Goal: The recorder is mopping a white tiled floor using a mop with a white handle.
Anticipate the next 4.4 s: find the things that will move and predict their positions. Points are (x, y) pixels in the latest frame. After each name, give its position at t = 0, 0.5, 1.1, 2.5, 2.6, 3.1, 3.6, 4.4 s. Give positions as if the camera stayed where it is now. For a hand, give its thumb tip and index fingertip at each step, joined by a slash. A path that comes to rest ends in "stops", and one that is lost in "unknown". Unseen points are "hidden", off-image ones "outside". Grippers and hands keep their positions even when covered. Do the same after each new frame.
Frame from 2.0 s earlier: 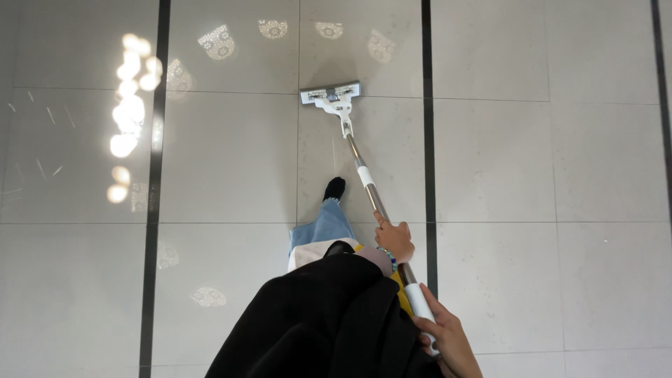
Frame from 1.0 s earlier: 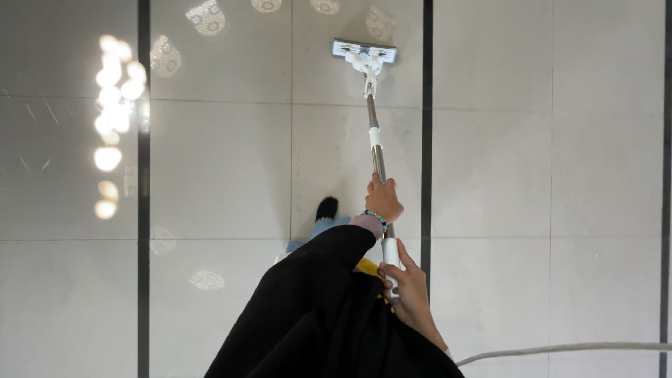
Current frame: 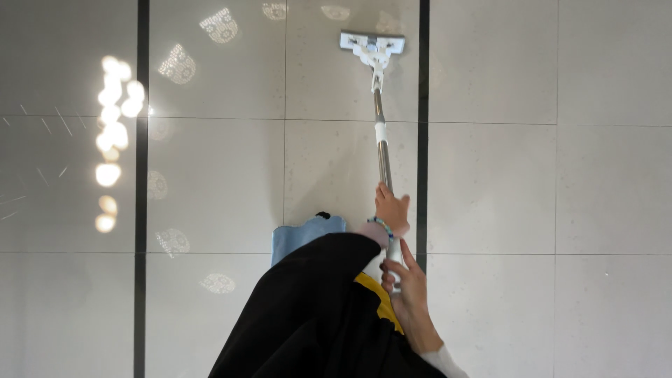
sponge mop with white and metal handle: (381, 132) (403, 173) (384, 149) (382, 121) (384, 130) (381, 153) (369, 148) (379, 129)
left hand: (401, 220)/(403, 199) (439, 274)/(428, 256) (418, 248)/(412, 229) (406, 192)/(406, 186) (406, 201)/(404, 195) (410, 229)/(401, 220) (406, 229)/(405, 220) (407, 216)/(405, 210)
right hand: (386, 264)/(400, 241) (436, 323)/(444, 297) (411, 285)/(422, 265) (393, 248)/(401, 225) (394, 260)/(402, 235) (401, 282)/(408, 262) (390, 277)/(409, 259) (390, 255)/(401, 241)

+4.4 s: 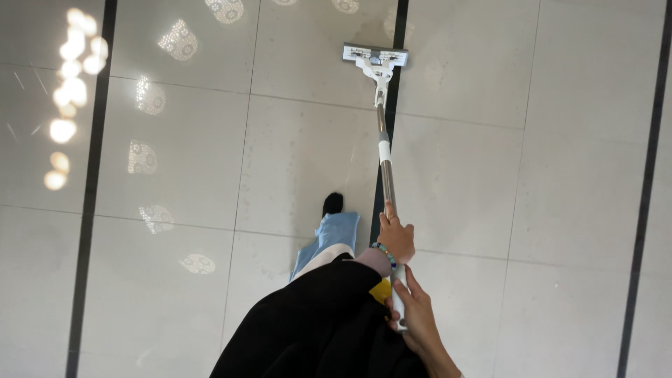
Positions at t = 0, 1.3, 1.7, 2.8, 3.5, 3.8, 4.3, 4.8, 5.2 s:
sponge mop with white and metal handle: (384, 151) (388, 190) (388, 189) (378, 175) (374, 183) (370, 185) (361, 186) (345, 174) (342, 144)
left hand: (406, 239)/(404, 231) (409, 265)/(404, 258) (423, 283)/(412, 270) (406, 252)/(399, 245) (399, 250)/(393, 242) (400, 258)/(394, 249) (404, 272)/(396, 258) (380, 264)/(375, 248) (367, 224)/(366, 219)
right hand: (396, 282)/(404, 266) (406, 322)/(408, 301) (416, 327)/(424, 302) (395, 306)/(400, 285) (389, 310)/(391, 289) (394, 310)/(397, 290) (396, 311)/(407, 296) (368, 300)/(380, 285) (349, 269)/(360, 251)

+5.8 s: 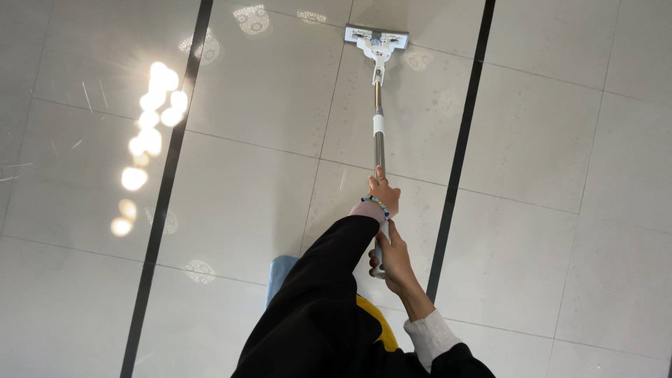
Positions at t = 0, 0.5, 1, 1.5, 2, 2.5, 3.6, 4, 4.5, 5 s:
sponge mop with white and metal handle: (378, 125) (376, 134) (374, 144) (379, 141) (381, 143) (380, 131) (380, 145) (384, 133) (386, 135) (389, 129)
left hand: (390, 199)/(393, 194) (386, 218)/(383, 214) (385, 223)/(385, 215) (379, 223)/(387, 214) (380, 224)/(389, 210) (373, 223)/(386, 215) (371, 247)/(377, 226) (377, 236)/(378, 202) (392, 225)/(381, 185) (390, 219)/(382, 177)
right hand: (381, 232)/(387, 217) (374, 252)/(382, 238) (371, 261)/(362, 272) (365, 262)/(361, 265) (369, 255)/(363, 263) (362, 245)/(354, 253) (365, 271)/(353, 266) (366, 258)/(357, 256) (372, 263)/(370, 265) (369, 260)/(368, 261)

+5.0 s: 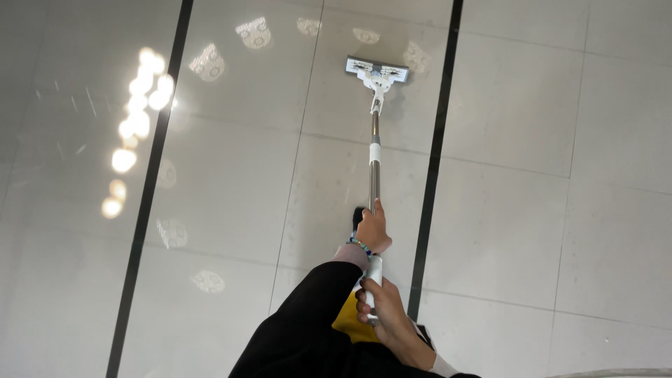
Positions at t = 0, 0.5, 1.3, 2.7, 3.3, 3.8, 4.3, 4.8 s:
sponge mop with white and metal handle: (375, 153) (369, 157) (370, 179) (371, 163) (365, 156) (350, 166) (343, 170) (346, 170)
left hand: (382, 238)/(372, 198) (379, 229)/(371, 193) (381, 251)/(374, 219) (386, 229)/(377, 195) (379, 217)/(372, 186) (360, 229)/(354, 198) (345, 232)/(353, 222) (345, 235)/(356, 227)
right hand: (363, 281)/(362, 282) (360, 274)/(358, 278) (364, 279)/(358, 281) (368, 255)/(368, 238) (365, 242)/(364, 225) (350, 268)/(355, 248) (331, 274)/(351, 255) (331, 277)/(350, 253)

